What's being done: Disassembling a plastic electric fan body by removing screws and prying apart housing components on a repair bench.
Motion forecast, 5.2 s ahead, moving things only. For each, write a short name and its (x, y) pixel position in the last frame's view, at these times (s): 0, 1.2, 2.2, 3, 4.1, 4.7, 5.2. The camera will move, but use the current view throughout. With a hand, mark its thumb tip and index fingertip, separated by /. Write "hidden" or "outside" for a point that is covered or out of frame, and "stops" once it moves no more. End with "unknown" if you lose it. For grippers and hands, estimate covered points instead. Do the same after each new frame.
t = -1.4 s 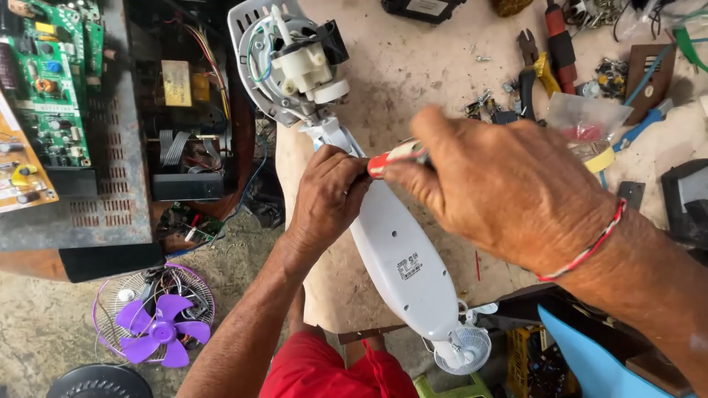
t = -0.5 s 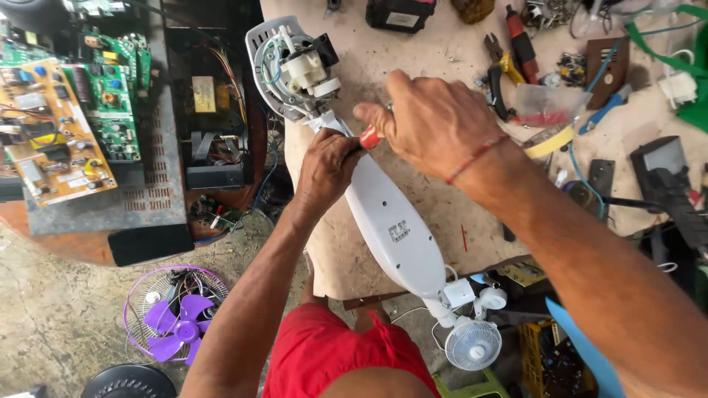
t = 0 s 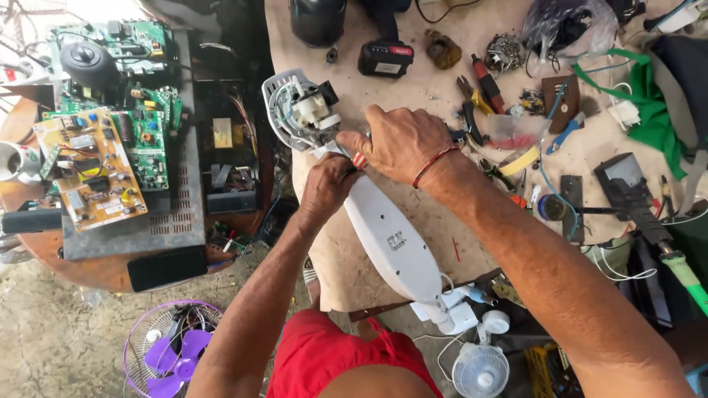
flag-patterned screwdriver: (360, 160) (358, 161) hidden (384, 163) (420, 193) stops
white fan body with motor: (341, 166) (339, 168) (344, 170) (348, 172) (349, 183) stops
left hand: (362, 173)/(353, 171) (359, 173)/(354, 173) (364, 171)/(360, 169) (368, 173)/(358, 169) (383, 175)/(383, 156) (423, 184)/(417, 179) (480, 201)/(471, 188)
right hand: (340, 134)/(380, 133) (365, 155)/(349, 144) (351, 138)/(373, 125) (384, 150)/(399, 112) (446, 191)/(444, 194) (435, 202)/(446, 196) (455, 245)/(461, 238)

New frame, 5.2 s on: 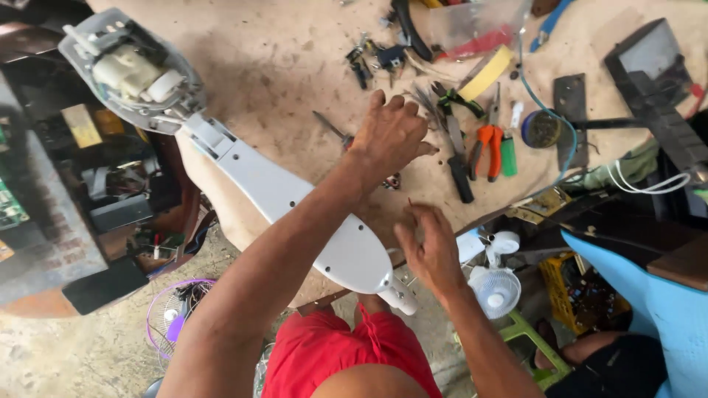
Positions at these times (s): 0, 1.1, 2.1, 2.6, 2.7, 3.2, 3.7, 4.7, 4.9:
flag-patterned screwdriver: (352, 146) (352, 146) (352, 146) (352, 146) (352, 146) (352, 146) (352, 146) (353, 151) (377, 153)
white fan body with motor: (246, 175) (243, 172) (259, 180) (265, 181) (261, 179) (253, 177) (247, 194) (246, 165) (243, 166)
white plastic back cover: (299, 212) (297, 212) (313, 230) (311, 229) (313, 230) (294, 212) (295, 216) (305, 199) (303, 200)
left hand: (430, 151)/(416, 134) (248, 229)/(237, 196) (252, 225)/(240, 194) (271, 216)/(245, 191) (268, 217)/(244, 191) (272, 219)/(247, 193) (277, 226)/(226, 187) (281, 154)/(251, 167) (280, 151)/(250, 166)
right hand: (395, 223)/(405, 209) (329, 286)/(351, 220) (230, 168)/(227, 125) (238, 169)/(229, 125) (236, 168)/(231, 127) (269, 233)/(280, 157) (283, 236)/(277, 164) (370, 181)/(375, 152) (393, 178)/(393, 161)

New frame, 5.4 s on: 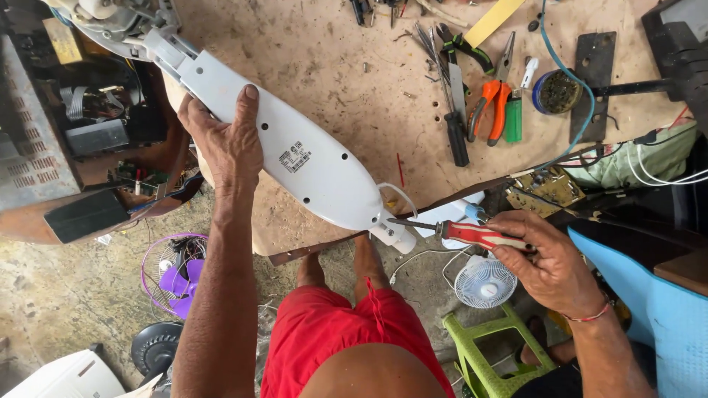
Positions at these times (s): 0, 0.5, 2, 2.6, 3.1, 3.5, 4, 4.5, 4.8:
flag-patterned screwdriver: (459, 231) (422, 237) (382, 229) (394, 223) (377, 231) (375, 240) (389, 226) (406, 222) (392, 243)
white fan body with motor: (219, 97) (222, 97) (212, 94) (212, 92) (205, 92) (202, 102) stops
left hand: (249, 88)/(220, 91) (251, 90)/(219, 93) (210, 91)/(217, 94) (210, 92)/(219, 102) (226, 97)/(215, 97) (249, 144)/(216, 107) (244, 141)/(238, 121) (246, 135)/(237, 126) (245, 137)/(235, 128)
right hand: (499, 250)/(488, 229) (455, 263)/(420, 234) (389, 250)/(405, 238) (393, 265)/(419, 206) (406, 258)/(372, 231) (417, 264)/(370, 238) (394, 249)/(396, 211) (373, 231)/(394, 210) (372, 247)/(378, 227)

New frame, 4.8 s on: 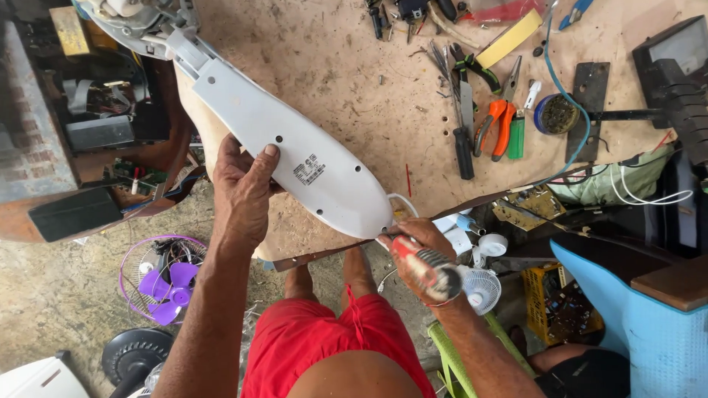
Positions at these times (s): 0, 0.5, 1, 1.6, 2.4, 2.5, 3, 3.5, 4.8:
flag-patterned screwdriver: (406, 251) (399, 252) (411, 244) (460, 249) (316, 232) (297, 234) (222, 243) outside outside
white fan body with motor: (230, 107) (232, 107) (235, 106) (235, 108) (232, 110) (234, 110) (233, 108) (230, 109) (215, 120)
right hand: (385, 254)/(392, 235) (379, 243)/(389, 230) (393, 242)/(396, 223) (418, 240)/(432, 234) (345, 232)/(364, 217) (339, 231)/(355, 216) (317, 240)/(328, 209) (319, 264)/(347, 212) (345, 278)/(304, 246)

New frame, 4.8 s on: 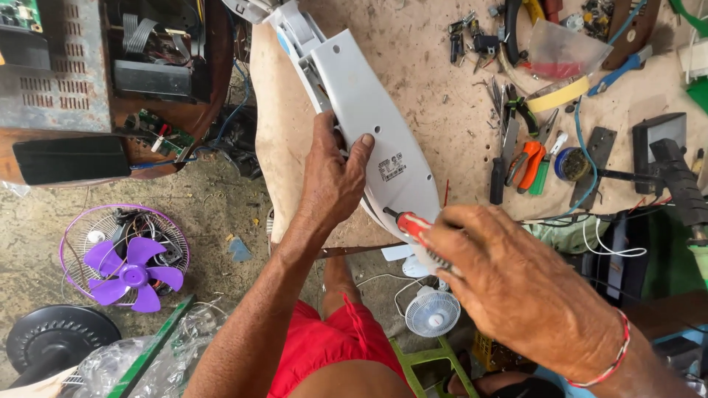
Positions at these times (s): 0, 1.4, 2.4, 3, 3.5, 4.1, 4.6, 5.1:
flag-patterned screwdriver: (415, 227) (521, 178) (487, 163) stops
white fan body with motor: (323, 97) (299, 103) (295, 97) (293, 105) (336, 80) (327, 90) (353, 83) (345, 74)
white plastic back cover: (376, 140) (406, 92) (411, 72) (429, 74) (456, 81) (451, 81) (474, 88) (442, 64)
left hand: (367, 136)/(349, 123) (397, 82)/(383, 37) (405, 56)/(378, 22) (423, 62)/(393, 29) (452, 60)/(426, 33) (449, 65)/(430, 39) (469, 73)/(453, 44) (439, 49)/(419, 20)
right hand: (446, 272)/(425, 234) (534, 214)/(533, 200) (382, 279)/(414, 212) (406, 240)/(423, 196) (378, 249)/(411, 212) (363, 261)/(411, 216) (365, 255)/(400, 224) (486, 188)/(466, 162)

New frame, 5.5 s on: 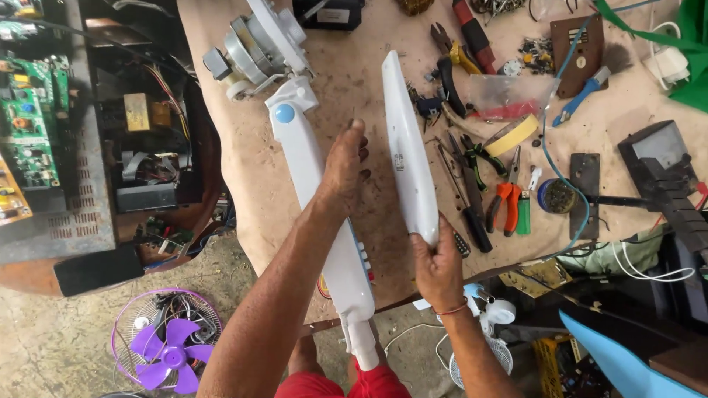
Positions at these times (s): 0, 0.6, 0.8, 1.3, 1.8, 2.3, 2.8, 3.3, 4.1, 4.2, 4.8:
white plastic back cover: (408, 151) (383, 171) (380, 175) (386, 176) (379, 169) (385, 170) (386, 170) (384, 170) (400, 156) (402, 156) (335, 165)
left hand: (359, 119)/(350, 121) (362, 128)/(346, 132) (360, 140)/(341, 141) (374, 143)/(346, 147) (352, 140)/(342, 136) (363, 135)/(341, 128) (359, 136)/(341, 133) (362, 134)/(346, 129) (369, 116)/(348, 112) (374, 92)/(330, 105) (326, 100)/(344, 83)
right hand: (411, 238)/(427, 215) (405, 245)/(398, 228) (402, 249)/(400, 226) (396, 251)/(414, 223) (417, 205)/(414, 190) (417, 199)/(418, 189) (419, 199)/(417, 190) (420, 198)/(421, 190) (441, 193)/(429, 175) (445, 182)/(430, 157) (402, 255)/(403, 241)

